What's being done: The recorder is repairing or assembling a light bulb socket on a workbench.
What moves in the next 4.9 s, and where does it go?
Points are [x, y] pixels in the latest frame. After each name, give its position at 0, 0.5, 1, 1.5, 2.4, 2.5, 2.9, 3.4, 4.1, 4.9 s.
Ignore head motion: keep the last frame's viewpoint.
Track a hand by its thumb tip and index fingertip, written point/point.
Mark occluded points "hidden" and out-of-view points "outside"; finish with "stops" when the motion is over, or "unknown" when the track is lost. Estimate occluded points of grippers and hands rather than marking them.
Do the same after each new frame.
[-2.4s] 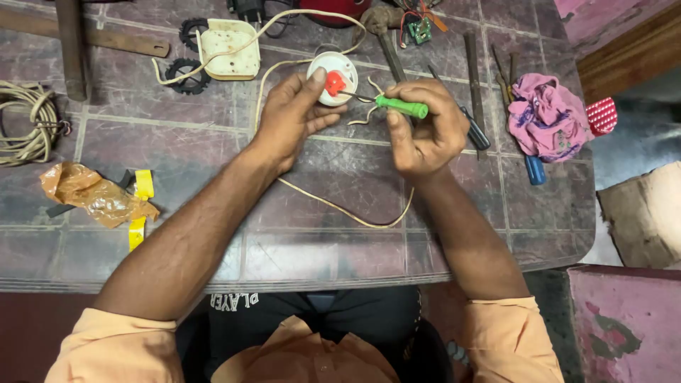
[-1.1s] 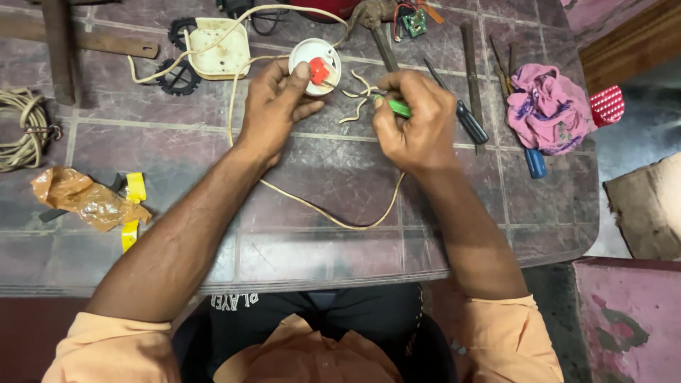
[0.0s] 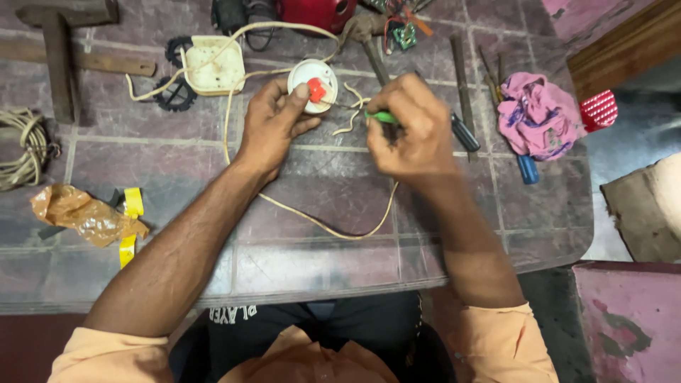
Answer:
white and red light bulb socket: [313, 86] [311, 82] [311, 86] [327, 94] [326, 130] [325, 130] [325, 131] [325, 133] [341, 163] [334, 150]
green-handled screwdriver: [373, 115] [378, 111] [375, 115] [395, 135] [386, 171] [383, 169] [384, 172] [384, 169] [406, 160] [409, 160]
left hand: [303, 87]/[308, 87] [302, 83]/[307, 81] [303, 88]/[306, 86] [322, 98]/[319, 89] [322, 138]/[316, 122] [322, 139]/[316, 123] [323, 141]/[316, 128] [324, 143]/[315, 128] [344, 189]/[344, 155] [338, 176]/[338, 146]
right hand: [372, 117]/[377, 108] [375, 114]/[377, 106] [372, 118]/[374, 107] [394, 136]/[397, 128] [381, 171]/[386, 160] [382, 173]/[385, 162] [381, 173]/[387, 162] [385, 174]/[389, 165] [408, 159]/[415, 151] [411, 161]/[419, 155]

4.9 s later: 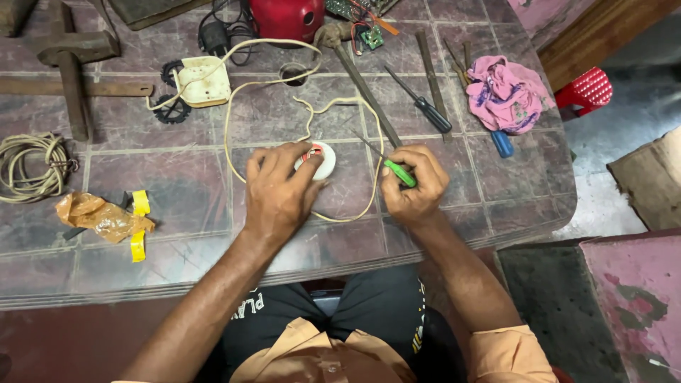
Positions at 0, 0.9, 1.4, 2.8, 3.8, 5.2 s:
white and red light bulb socket: [317, 161] [299, 145] [301, 148] [304, 151] [307, 154] [310, 157]
green-handled screwdriver: [387, 163] [374, 172] [371, 172] [367, 174] [370, 174] [372, 177]
left hand: [325, 184]/[319, 157] [277, 144]/[292, 146] [277, 145]/[295, 148] [288, 152]/[297, 149] [290, 154]/[299, 149] [295, 159]/[300, 150]
right hand: [390, 163]/[395, 157] [375, 175]/[381, 171] [371, 177]/[376, 172] [364, 180]/[372, 168] [371, 178]/[379, 168] [371, 177]/[379, 166]

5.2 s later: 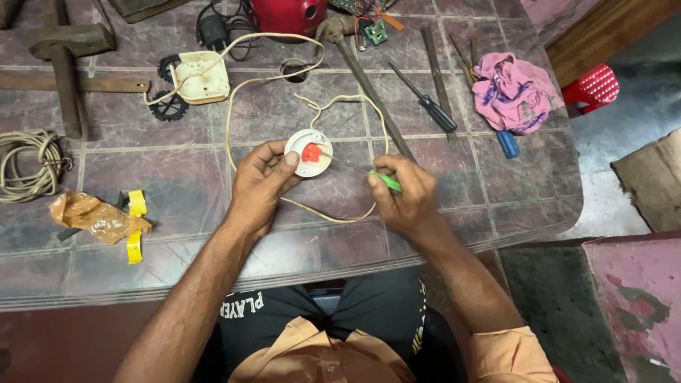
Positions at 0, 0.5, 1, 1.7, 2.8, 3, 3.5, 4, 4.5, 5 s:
white and red light bulb socket: [309, 153] [309, 154] [309, 153] [311, 155] [295, 147] [297, 149] [296, 146] [302, 145] [324, 110] [330, 132]
green-handled screwdriver: [372, 174] [371, 179] [371, 177] [373, 179] [393, 182] [390, 180] [389, 178] [386, 152] [388, 105] [380, 124]
left hand: [293, 155]/[299, 146] [292, 154]/[299, 147] [292, 154]/[300, 147] [294, 155]/[300, 149] [265, 142]/[292, 139] [267, 143]/[295, 141] [264, 143]/[298, 142] [281, 146]/[291, 150] [309, 112]/[312, 116] [312, 128]/[321, 131]
right hand: [371, 174]/[379, 163] [367, 178]/[378, 174] [369, 177]/[379, 173] [363, 181]/[381, 174] [381, 180]/[400, 175] [380, 180]/[400, 172] [379, 181]/[399, 171] [390, 154]/[394, 134] [349, 104]/[350, 87] [348, 131]/[346, 130]

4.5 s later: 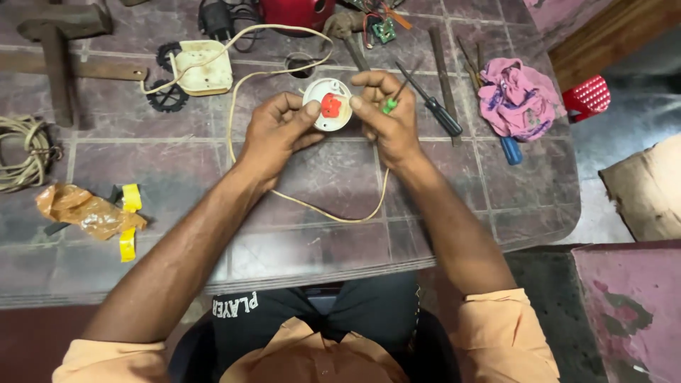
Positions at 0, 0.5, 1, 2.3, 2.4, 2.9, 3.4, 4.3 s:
white and red light bulb socket: [328, 104] [332, 127] [327, 122] [324, 130] [321, 129] [316, 132] [327, 139] [320, 145]
green-handled screwdriver: [393, 102] [383, 122] [377, 123] [376, 127] [376, 128] [363, 134] [355, 123] [354, 144]
left hand: [313, 105]/[314, 110] [315, 122]/[323, 125] [309, 117]/[317, 121] [335, 154]/[320, 107] [333, 155]/[319, 107] [338, 158]/[312, 101] [347, 169]/[323, 116] [343, 162]/[320, 129]
right hand: [353, 99]/[355, 82] [350, 127]/[348, 126] [352, 117]/[342, 121] [338, 145]/[337, 112] [338, 145]/[336, 110] [332, 137]/[328, 127] [348, 125]/[335, 145] [333, 135]/[347, 147]

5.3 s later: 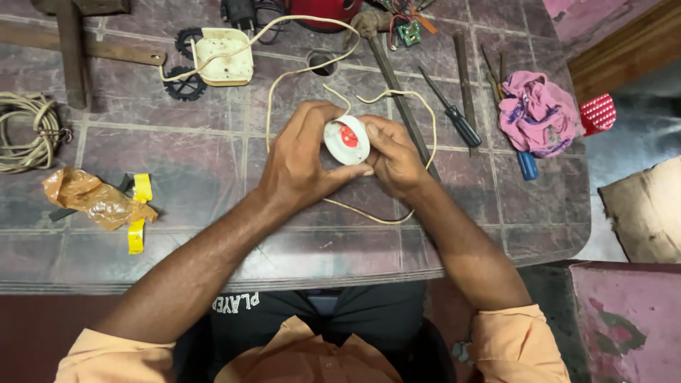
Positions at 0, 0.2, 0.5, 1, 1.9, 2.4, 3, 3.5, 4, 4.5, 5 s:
white and red light bulb socket: [347, 139] [348, 137] [354, 148] [347, 153] [343, 133] [359, 128] [369, 149] [370, 146] [367, 147] stops
green-handled screwdriver: [365, 133] [363, 130] [360, 126] [358, 126] hidden hidden hidden hidden hidden [402, 136] [402, 136]
left hand: [366, 170]/[340, 110] [365, 168]/[335, 112] [373, 183]/[349, 119] [366, 166]/[346, 141] [350, 162]/[348, 104] [349, 155]/[347, 117] [362, 172]/[368, 135] [367, 162]/[368, 128] [357, 169]/[362, 129] [357, 168]/[361, 131] [361, 165]/[349, 133]
right hand: [370, 123]/[346, 124] [370, 122]/[356, 137] [368, 117]/[366, 147] [362, 131]/[372, 151] [351, 151]/[354, 122] [355, 146]/[363, 124] [390, 120]/[347, 126] [395, 112]/[354, 130] [393, 114]/[348, 124] [389, 110]/[346, 125] [388, 107]/[342, 125]

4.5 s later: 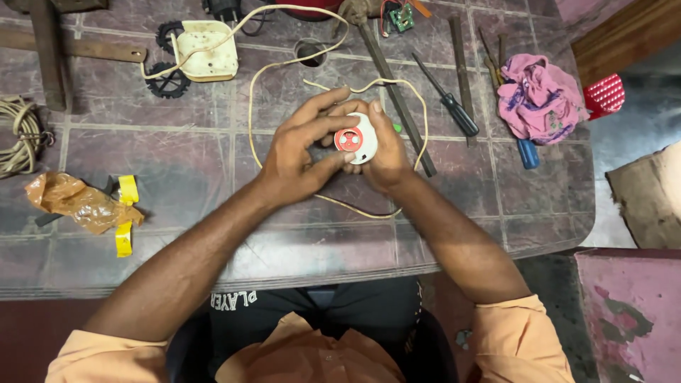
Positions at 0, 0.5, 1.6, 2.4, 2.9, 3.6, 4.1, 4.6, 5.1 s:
left hand: [349, 161]/[352, 123] [354, 158]/[340, 125] [357, 166]/[337, 128] [360, 168]/[349, 109] [353, 159]/[349, 127] [351, 160]/[352, 121] [359, 166]/[336, 129] [351, 159]/[351, 122] [355, 158]/[344, 124]

